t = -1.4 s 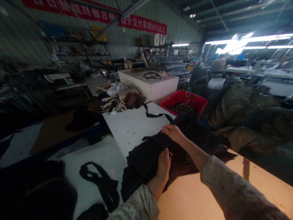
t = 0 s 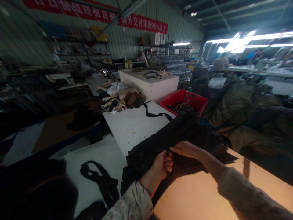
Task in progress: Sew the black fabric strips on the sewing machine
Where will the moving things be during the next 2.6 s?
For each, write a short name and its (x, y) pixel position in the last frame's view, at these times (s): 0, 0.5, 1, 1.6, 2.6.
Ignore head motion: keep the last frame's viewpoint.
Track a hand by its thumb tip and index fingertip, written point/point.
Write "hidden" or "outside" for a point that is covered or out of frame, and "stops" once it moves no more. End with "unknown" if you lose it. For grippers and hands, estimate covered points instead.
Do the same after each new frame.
black fabric tie strip: (168, 151) (165, 136) (166, 147) (166, 149) (175, 147)
right hand: (171, 149)/(178, 156) (168, 118)/(165, 123) (163, 142)/(167, 148) (166, 141)/(169, 152) (183, 137)/(186, 144)

